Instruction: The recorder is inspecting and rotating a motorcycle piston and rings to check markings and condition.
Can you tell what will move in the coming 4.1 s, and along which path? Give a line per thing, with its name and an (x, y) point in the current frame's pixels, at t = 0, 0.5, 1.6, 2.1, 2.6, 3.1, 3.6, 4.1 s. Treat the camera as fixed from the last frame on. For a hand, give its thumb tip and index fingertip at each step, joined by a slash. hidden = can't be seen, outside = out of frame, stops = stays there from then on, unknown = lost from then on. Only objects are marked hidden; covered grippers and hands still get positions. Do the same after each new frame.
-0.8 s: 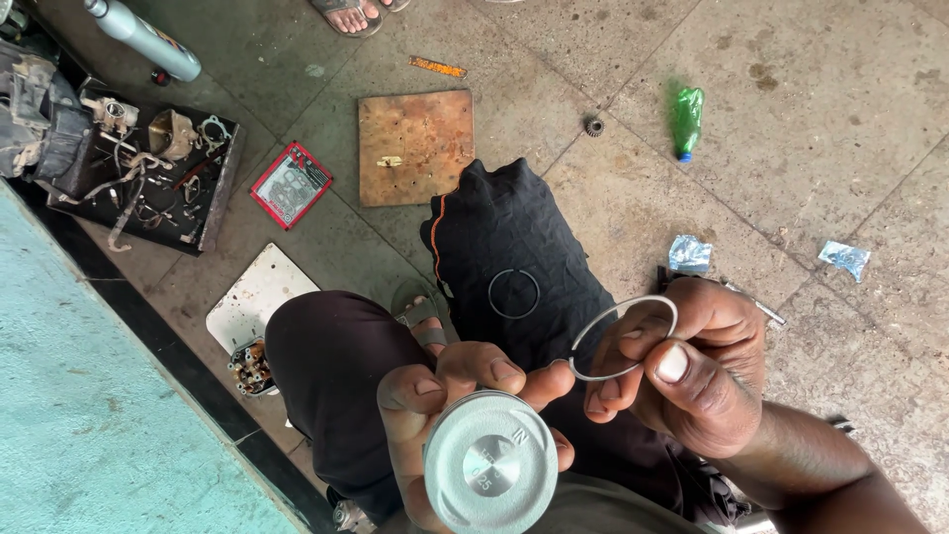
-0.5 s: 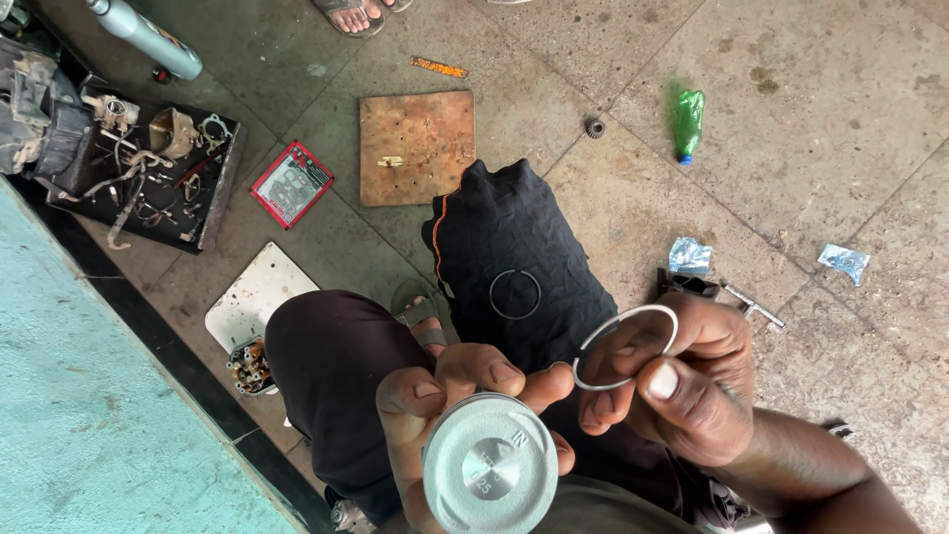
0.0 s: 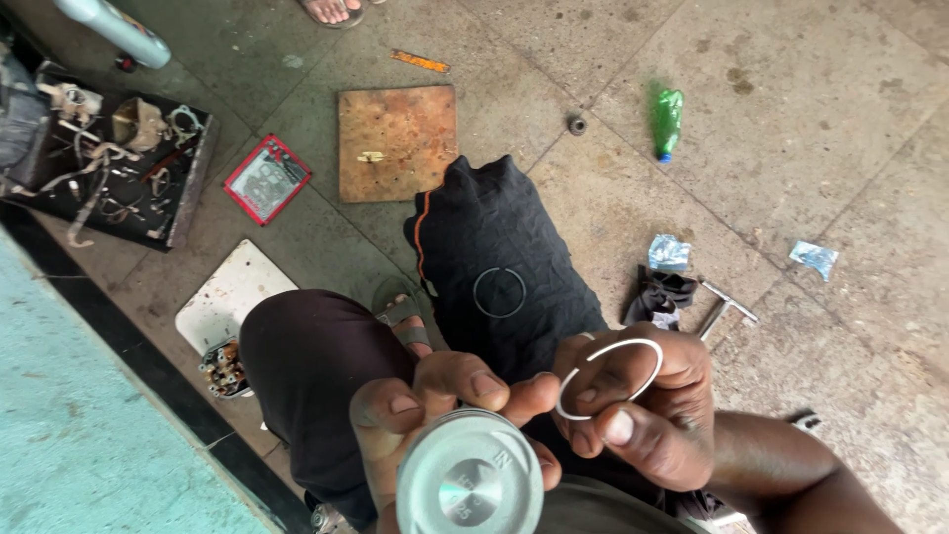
silver motorcycle piston: (469, 482) (471, 481) (474, 468) (462, 450) (466, 450) (343, 420) (300, 385) (302, 364)
shiny silver piston ring: (609, 378) (607, 378) (597, 363) (589, 358) (589, 352) (542, 343) (514, 314) (528, 320)
left hand: (396, 435)/(401, 420) (404, 407)/(453, 385) (415, 405)/(482, 375) (416, 429)/(406, 385) (410, 416)/(406, 388) (293, 483)/(304, 397) (269, 431)/(268, 364) (269, 414)/(273, 349)
right hand: (616, 417)/(600, 408) (607, 413)/(584, 401) (604, 398)/(580, 394) (593, 397)/(574, 388) (598, 390)/(573, 385) (576, 357)/(579, 358) (544, 323)/(555, 326) (484, 273)/(494, 269)

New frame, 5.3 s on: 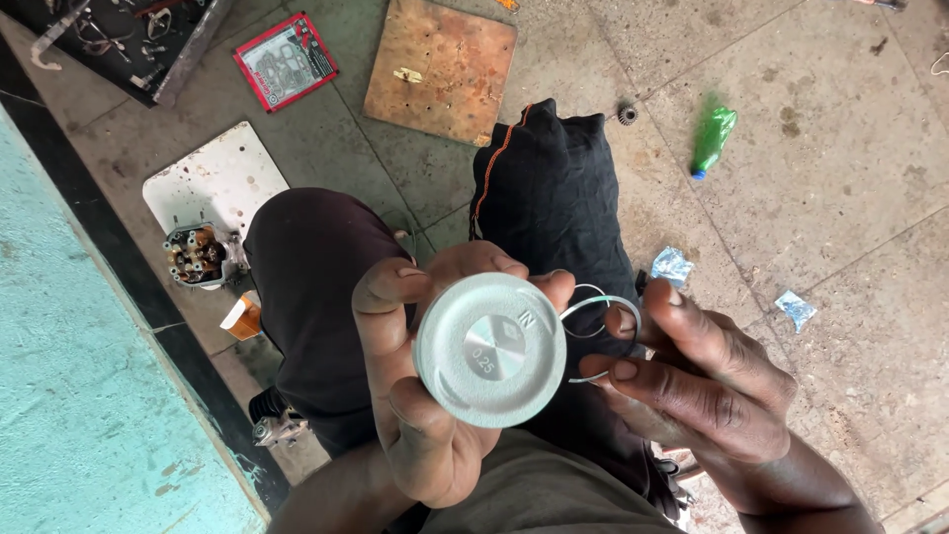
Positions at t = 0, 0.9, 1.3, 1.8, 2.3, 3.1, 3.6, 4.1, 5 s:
silver motorcycle piston: (491, 350) (467, 297) (452, 267) (420, 257) (425, 272) (426, 273) (426, 271) (426, 269) (407, 261)
dark grey piston ring: (596, 338) (564, 323) (550, 317) (534, 341) (526, 364) (523, 366) (523, 364) (523, 364) (537, 359)
left hand: (404, 401)/(416, 263) (389, 361)/(409, 255) (385, 327)/(406, 241) (348, 323)/(375, 244) (350, 335)/(374, 246) (360, 339)/(371, 248) (355, 338)/(374, 260) (350, 338)/(373, 242) (357, 322)/(360, 238)
right hand: (592, 376)/(620, 352) (518, 373)/(530, 352) (512, 384)/(528, 316) (497, 382)/(524, 338) (474, 416)/(503, 359) (467, 417)/(500, 366) (466, 418)/(499, 366) (468, 423)/(501, 363) (518, 442)/(533, 374)

